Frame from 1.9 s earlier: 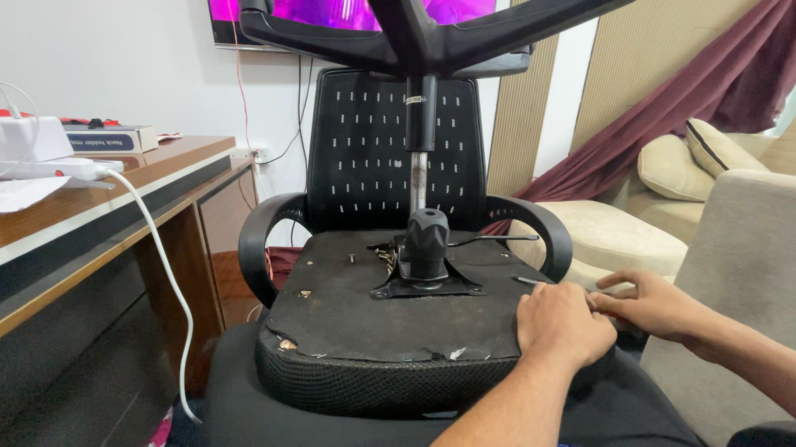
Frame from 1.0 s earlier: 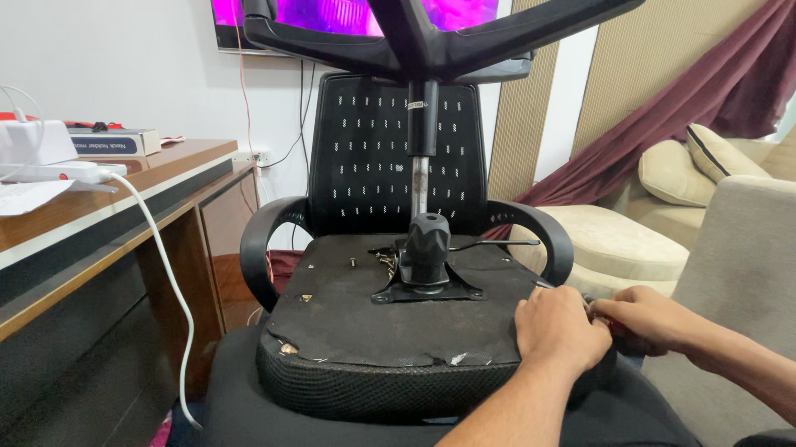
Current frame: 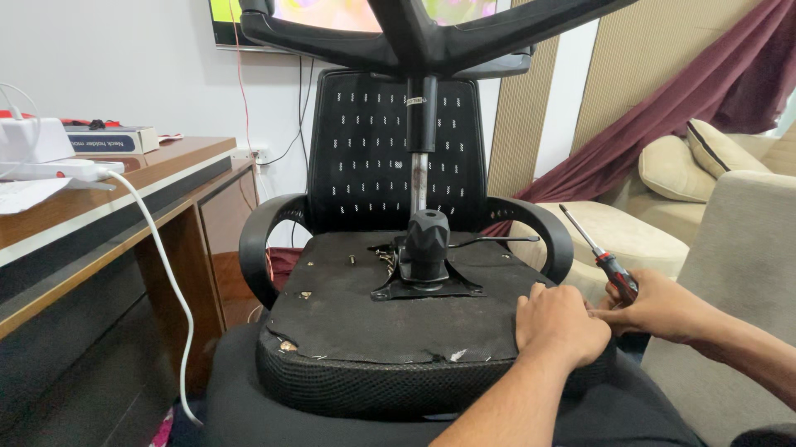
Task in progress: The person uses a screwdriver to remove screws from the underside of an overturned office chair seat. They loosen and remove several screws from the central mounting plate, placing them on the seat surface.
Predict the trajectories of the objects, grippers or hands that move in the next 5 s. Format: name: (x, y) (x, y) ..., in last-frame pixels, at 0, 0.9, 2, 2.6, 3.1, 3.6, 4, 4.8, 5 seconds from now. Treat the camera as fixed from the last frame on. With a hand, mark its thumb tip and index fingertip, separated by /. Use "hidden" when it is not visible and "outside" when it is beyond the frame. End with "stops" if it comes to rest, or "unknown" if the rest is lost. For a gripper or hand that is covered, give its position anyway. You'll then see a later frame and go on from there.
left hand: (594, 322)/(587, 320) (593, 324)/(574, 319) (597, 334)/(584, 286) (593, 324)/(577, 285) (594, 332)/(577, 282) (595, 333)/(581, 282) (596, 323)/(577, 285) (594, 328)/(584, 284) (593, 326)/(584, 284)

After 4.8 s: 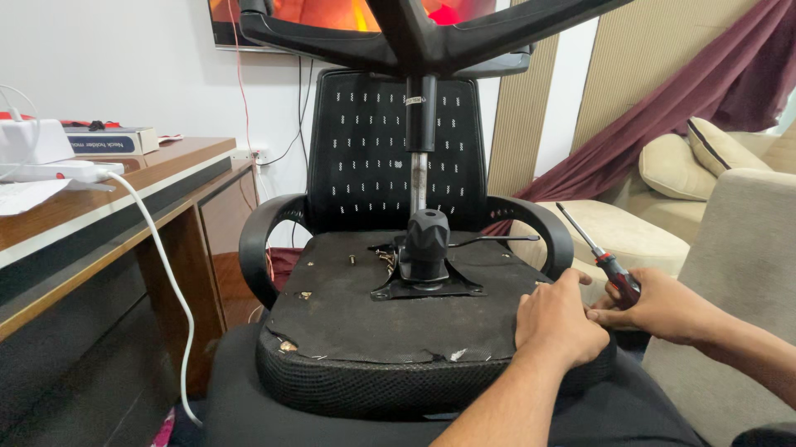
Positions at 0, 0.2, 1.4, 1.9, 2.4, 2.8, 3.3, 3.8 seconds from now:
left hand: (593, 327)/(583, 283) (591, 324)/(583, 283) (596, 321)/(588, 282) (594, 323)/(580, 293) (599, 318)/(591, 304) (600, 311)/(599, 309) (603, 309)/(595, 316) (604, 311)/(582, 315)
right hand: (587, 316)/(628, 308) (586, 318)/(630, 309) (588, 316)/(621, 310) (592, 312)/(623, 302) (593, 313)/(605, 298) (602, 313)/(628, 307) (601, 317)/(620, 312) (602, 327)/(624, 314)

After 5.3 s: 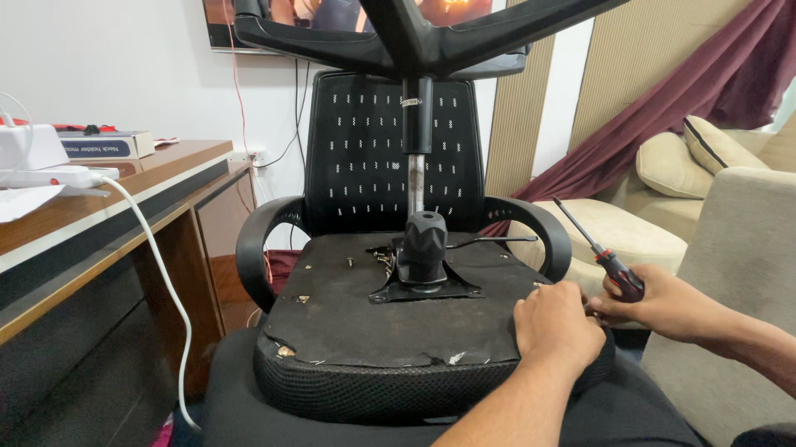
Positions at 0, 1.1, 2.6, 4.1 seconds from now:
left hand: (592, 322)/(582, 311) (592, 312)/(584, 315) (588, 319)/(579, 288) (586, 316)/(575, 294)
right hand: (589, 301)/(631, 303) (599, 312)/(620, 319) (586, 305)/(622, 302) (581, 308)/(626, 303)

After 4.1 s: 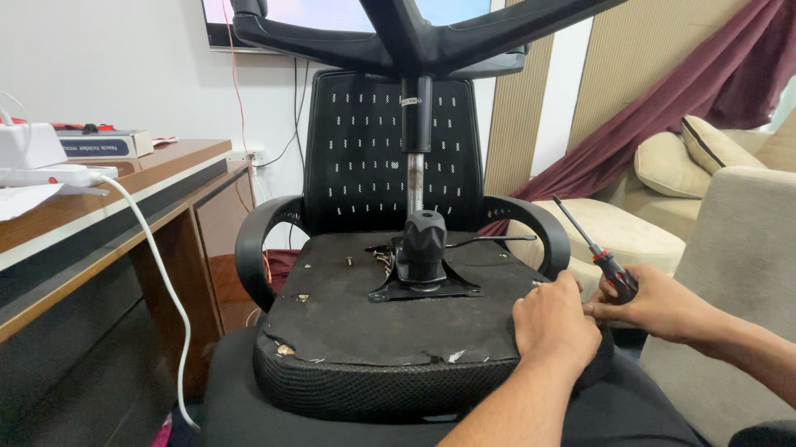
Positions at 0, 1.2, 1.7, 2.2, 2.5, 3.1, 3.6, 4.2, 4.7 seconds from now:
left hand: (587, 316)/(575, 294) (589, 316)/(580, 287) (588, 313)/(580, 303) (589, 312)/(592, 307) (591, 313)/(579, 314) (593, 320)/(580, 318) (589, 319)/(587, 302) (594, 318)/(581, 294) (595, 318)/(583, 282)
right hand: (581, 309)/(626, 303) (590, 304)/(608, 303) (588, 307)/(608, 305) (590, 308)/(627, 304) (587, 297)/(627, 303) (588, 310)/(627, 304) (590, 304)/(626, 308) (591, 308)/(629, 302) (590, 305)/(630, 296)

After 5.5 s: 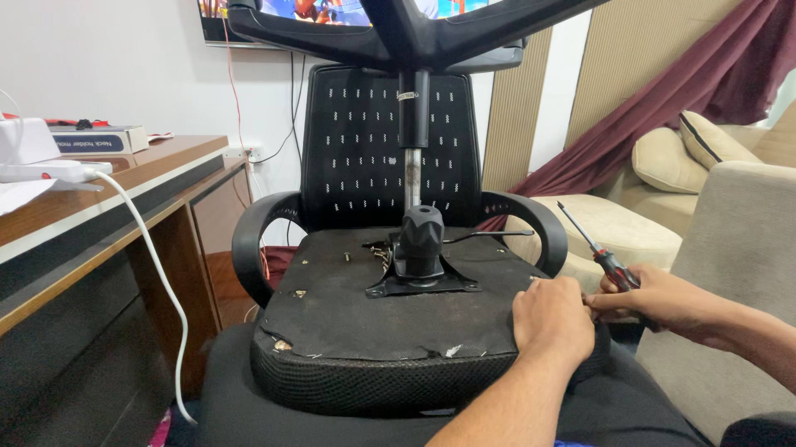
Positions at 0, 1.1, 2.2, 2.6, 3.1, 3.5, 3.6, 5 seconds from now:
left hand: (593, 309)/(579, 310) (591, 315)/(578, 282) (589, 317)/(580, 281) (587, 314)/(578, 280) (590, 318)/(576, 278) (585, 320)/(578, 275) stops

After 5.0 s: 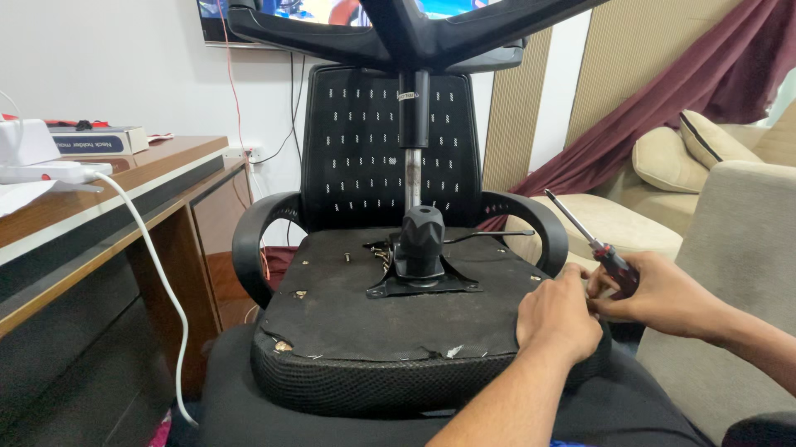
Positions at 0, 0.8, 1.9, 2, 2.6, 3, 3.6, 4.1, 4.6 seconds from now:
red and black screwdriver: (599, 250) (599, 252) (599, 249) (599, 250) (599, 248) (601, 244) (619, 232) (617, 234) (580, 257)
small metal screw: hidden hidden hidden hidden hidden (586, 300) (591, 284) (581, 282) hidden
left hand: (595, 317)/(583, 277) (590, 316)/(580, 276) (592, 315)/(573, 275) (589, 314)/(572, 274) (594, 313)/(574, 274) (590, 313)/(573, 275) (581, 279)/(577, 281) (574, 267)/(570, 275) (549, 254)/(553, 276)
right hand: (588, 306)/(613, 302) (584, 303)/(629, 302) (587, 303)/(607, 296) (590, 303)/(623, 296) (588, 301)/(626, 293) (583, 295)/(618, 291) (595, 273)/(631, 281) (582, 274)/(621, 287) (570, 266)/(596, 303)

